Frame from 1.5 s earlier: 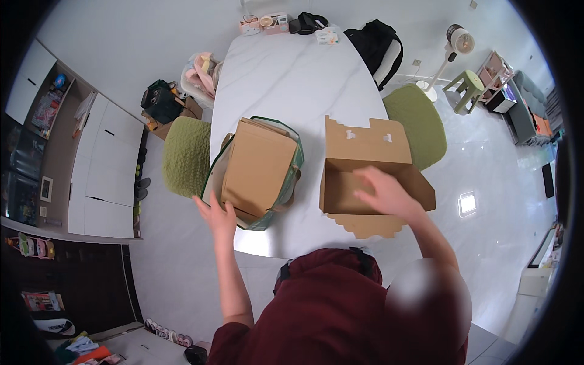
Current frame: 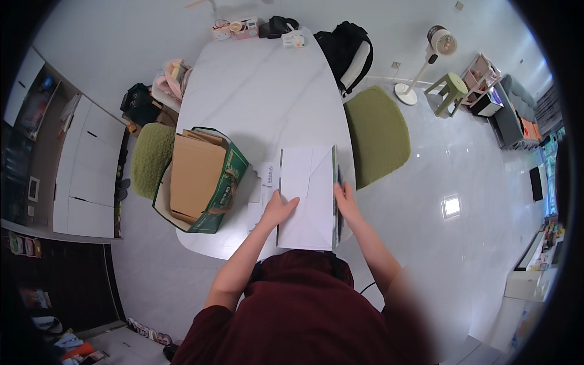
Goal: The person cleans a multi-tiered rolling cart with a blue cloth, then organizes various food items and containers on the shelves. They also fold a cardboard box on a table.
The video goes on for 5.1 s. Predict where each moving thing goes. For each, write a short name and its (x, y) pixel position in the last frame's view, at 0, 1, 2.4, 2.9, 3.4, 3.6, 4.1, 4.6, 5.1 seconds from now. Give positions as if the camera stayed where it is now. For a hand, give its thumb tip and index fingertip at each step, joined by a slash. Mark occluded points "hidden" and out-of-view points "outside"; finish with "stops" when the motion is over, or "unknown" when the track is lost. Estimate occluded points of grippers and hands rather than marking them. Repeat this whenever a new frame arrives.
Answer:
white cardboard box with brown interior: (304, 197) (301, 200) (298, 198) (317, 183) (327, 201) (329, 204) (330, 203) (329, 203) (325, 198)
left hand: (298, 200)/(281, 189) (303, 197)/(294, 170) (294, 217)/(296, 200) (305, 192)/(319, 178) (309, 195)/(306, 186) (310, 193)/(301, 196) (316, 190)/(306, 193) (316, 190)/(306, 191) (308, 181)/(299, 182)
right hand: (334, 184)/(341, 180) (325, 209)/(335, 195) (309, 231)/(311, 224) (310, 199)/(314, 197) (309, 210)/(315, 212) (307, 212)/(314, 215) (309, 218)/(319, 222) (319, 237)/(331, 242) (301, 218)/(311, 222)

